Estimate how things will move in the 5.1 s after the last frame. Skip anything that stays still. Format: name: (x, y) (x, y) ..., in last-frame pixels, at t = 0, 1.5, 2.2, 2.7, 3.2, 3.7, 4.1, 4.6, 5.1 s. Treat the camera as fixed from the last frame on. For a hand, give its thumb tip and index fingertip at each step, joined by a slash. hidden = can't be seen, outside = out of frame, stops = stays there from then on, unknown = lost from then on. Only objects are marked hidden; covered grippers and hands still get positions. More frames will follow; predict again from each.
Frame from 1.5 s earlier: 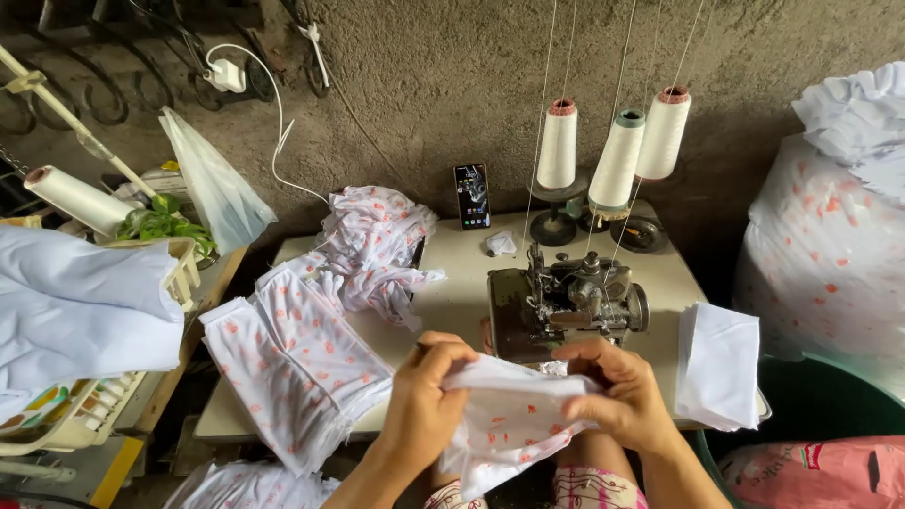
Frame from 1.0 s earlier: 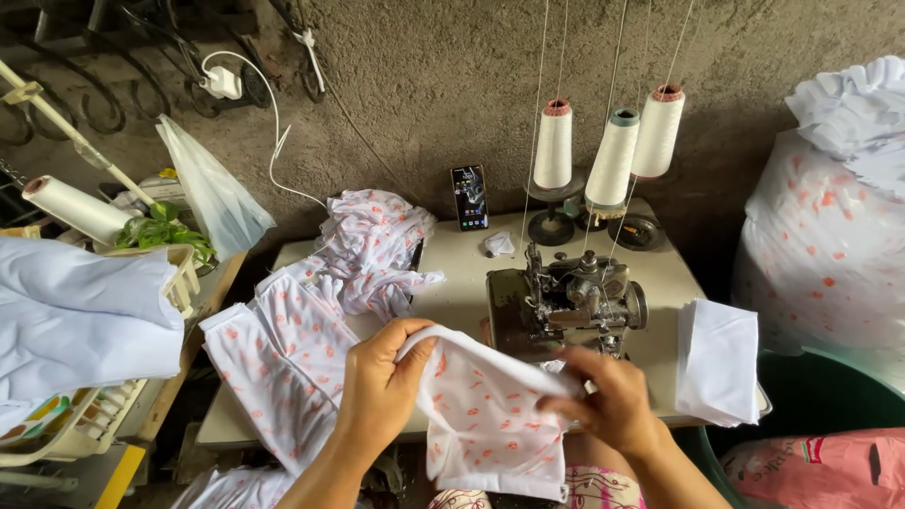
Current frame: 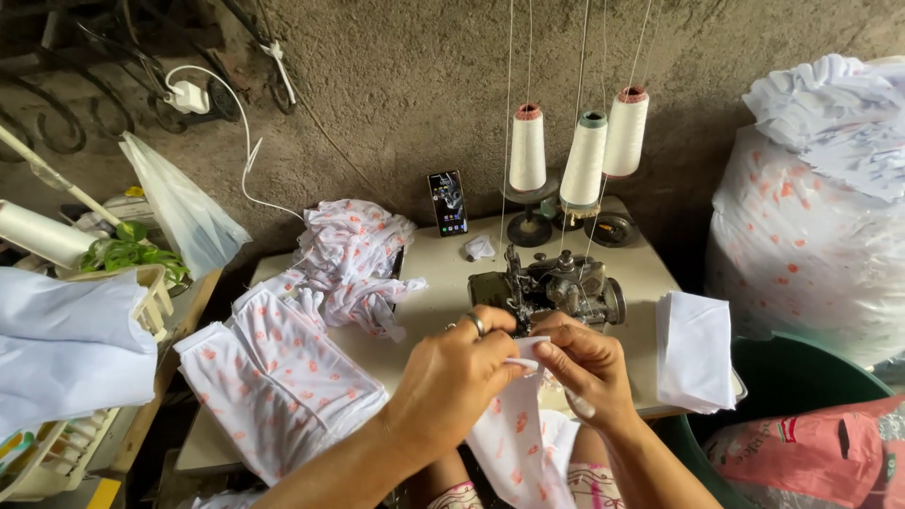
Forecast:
white garment with orange print: (518, 431) (512, 417) (523, 421) (522, 416) (523, 400) (516, 389) (511, 373) (509, 362) (517, 370)
left hand: (521, 370)/(504, 355) (523, 338)/(521, 331) (528, 355)/(527, 330) (530, 352)/(525, 337) (535, 360)/(529, 341) (532, 357)/(507, 321) (530, 342)/(497, 295) (474, 284)/(484, 265) (509, 349)/(501, 359)
right hand: (536, 349)/(526, 354) (533, 481)/(525, 476) (546, 468)/(545, 461) (539, 444)/(535, 448) (535, 402)/(539, 419) (532, 368)/(527, 380) (537, 387)/(528, 388) (538, 432)/(536, 435) (569, 432)/(588, 466)

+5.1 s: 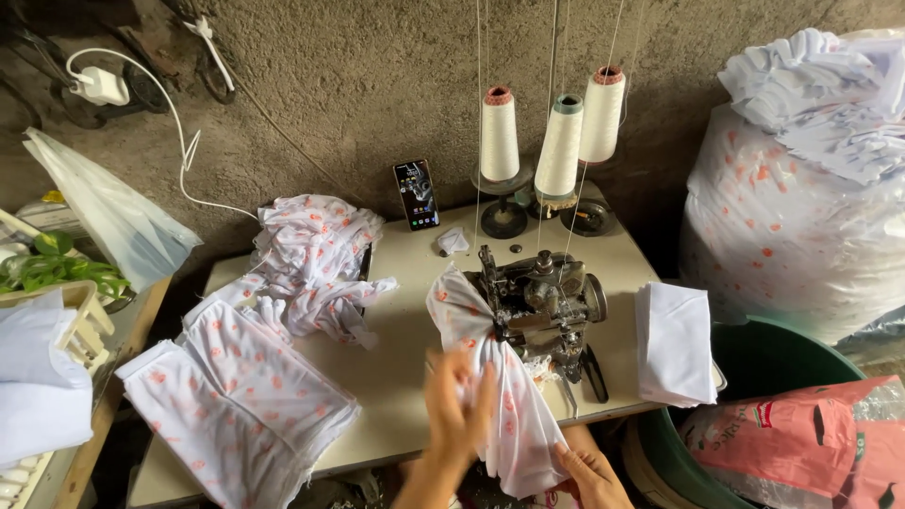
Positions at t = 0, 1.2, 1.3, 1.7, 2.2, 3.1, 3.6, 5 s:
white garment with orange print: (498, 379) (495, 384) (496, 385) (500, 387) (475, 379) (469, 351) (462, 338) (472, 337)
left hand: (488, 370)/(479, 380) (562, 498)/(543, 464) (562, 498)/(546, 462) (543, 442)/(581, 441) (413, 312)/(406, 330) (508, 362)/(506, 344) (515, 375)/(510, 358) (454, 278)/(456, 282)
right hand: (554, 441)/(575, 478) (569, 498)/(558, 484) (572, 499)/(560, 487) (581, 472)/(582, 456) (551, 494)/(541, 476) (555, 488)/(555, 492) (517, 459)/(516, 445) (508, 369)/(505, 351)

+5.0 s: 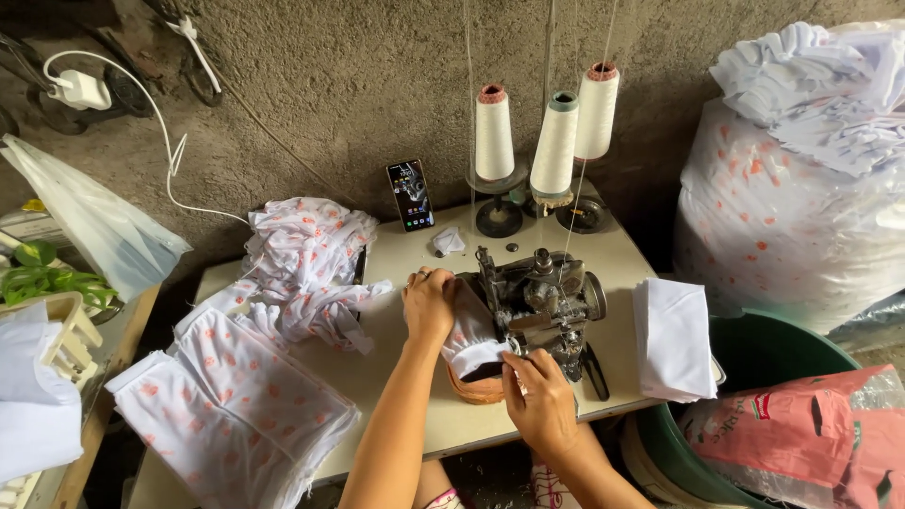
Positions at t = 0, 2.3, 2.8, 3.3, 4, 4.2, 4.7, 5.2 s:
white garment with orange print: (471, 336) outside outside outside (133, 386) (225, 416) (217, 421) (217, 421)
white garment with orange print: (327, 312) (327, 312) (327, 312) (327, 312) (327, 312) (327, 312) (327, 313) (365, 334)
right hand: (508, 368)/(504, 350) (549, 454)/(529, 439) (487, 484)/(468, 508) (433, 506)/(422, 492) (242, 347)/(228, 328) (315, 384)/(313, 367) (388, 487)/(381, 468) (505, 490)/(461, 426)

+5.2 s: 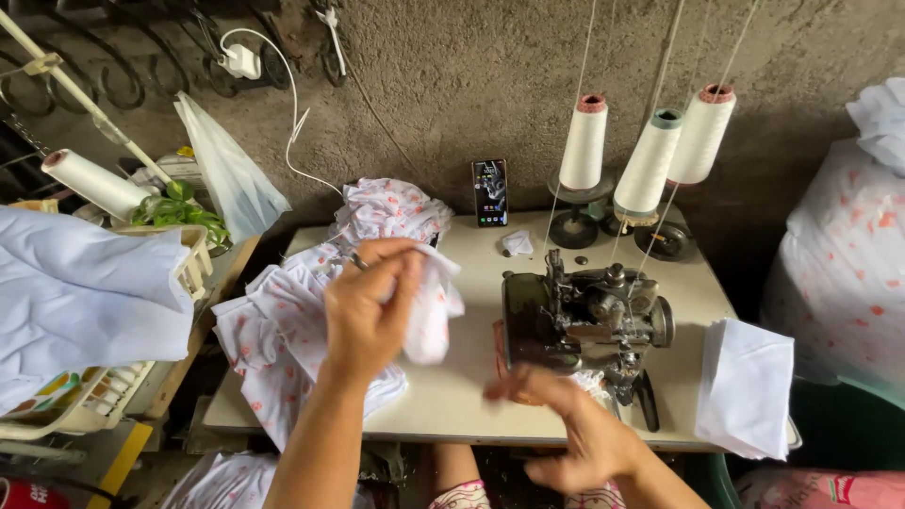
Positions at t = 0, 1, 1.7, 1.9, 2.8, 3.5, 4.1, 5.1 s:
white garment with orange print: (428, 304) (552, 464) (556, 490) (550, 482) (486, 437) (497, 411) (526, 431) (548, 443)
left hand: (412, 266)/(420, 269) (465, 406)/(472, 401) (544, 384)/(571, 357) (572, 389)/(554, 379) (501, 349)/(502, 342) (458, 333)/(461, 329) (533, 338)/(532, 334) (550, 367)/(559, 341)
right hand: (530, 473)/(499, 407) (636, 434)/(611, 387) (573, 377)/(559, 370) (573, 373)/(575, 368) (499, 444)/(515, 419) (529, 430)/(530, 425) (540, 480)/(539, 491) (572, 493)/(568, 491)

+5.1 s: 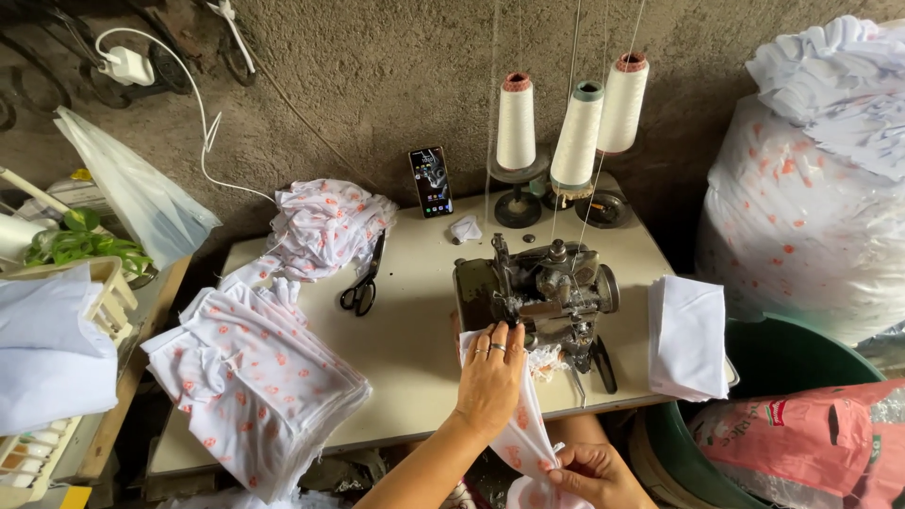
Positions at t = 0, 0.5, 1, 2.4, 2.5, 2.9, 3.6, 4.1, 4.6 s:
white garment with orange print: (520, 431) (520, 425) (519, 428) (511, 401) (511, 402) (508, 387) (502, 360) (506, 364) (520, 374)
left hand: (514, 353)/(520, 326) (509, 358)/(519, 326) (504, 357)/(518, 329) (525, 357)/(521, 340) (525, 358)/(521, 344) (525, 352)/(495, 296) (541, 464)/(532, 444) (482, 417)/(510, 393) (503, 442)/(493, 448)
right hand: (551, 473)/(547, 472) (548, 469)/(542, 467) (544, 474)/(540, 472) (532, 397)/(529, 406) (530, 389)/(528, 401) (529, 370)/(522, 382) (547, 445)/(548, 447) (555, 433)/(557, 424) (599, 438)/(598, 441)

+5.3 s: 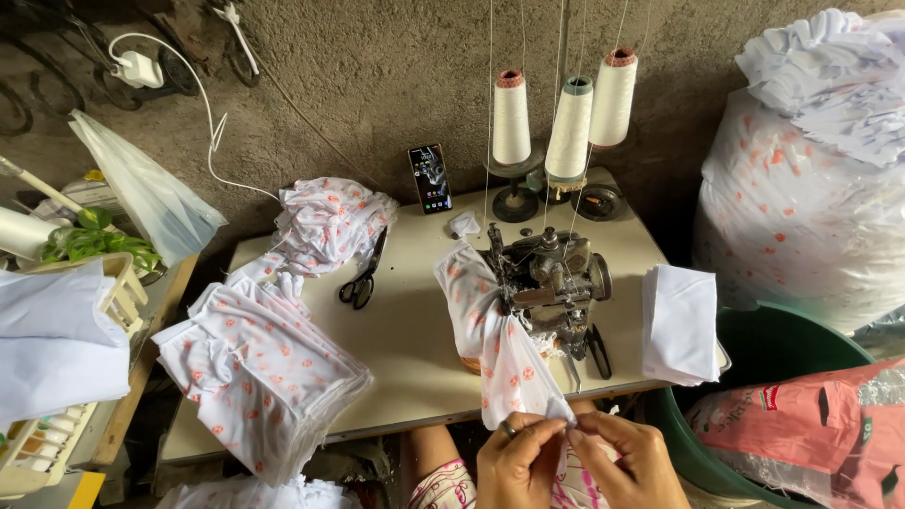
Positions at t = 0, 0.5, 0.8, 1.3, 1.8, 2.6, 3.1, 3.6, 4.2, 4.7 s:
white garment with orange print: (498, 346) (509, 350) (488, 349) (483, 359) (474, 318) (467, 308) (481, 331) (477, 305) (448, 292) (507, 404)
left hand: (560, 433)/(564, 424) (499, 360)/(492, 354) (445, 295)/(433, 289) (465, 352)/(437, 350) (515, 340)/(508, 318) (517, 346)/(508, 329) (470, 288)/(472, 255) (455, 248)/(461, 249) (417, 250)/(415, 257) (498, 451)/(502, 416)
right hand: (569, 435)/(566, 444) (607, 411)/(603, 390) (572, 449)/(567, 436) (552, 451)/(551, 449) (555, 455)/(554, 448) (522, 409)/(528, 400) (517, 375)/(520, 368) (517, 350)/(508, 330) (544, 343)/(543, 325) (519, 359)/(512, 366)

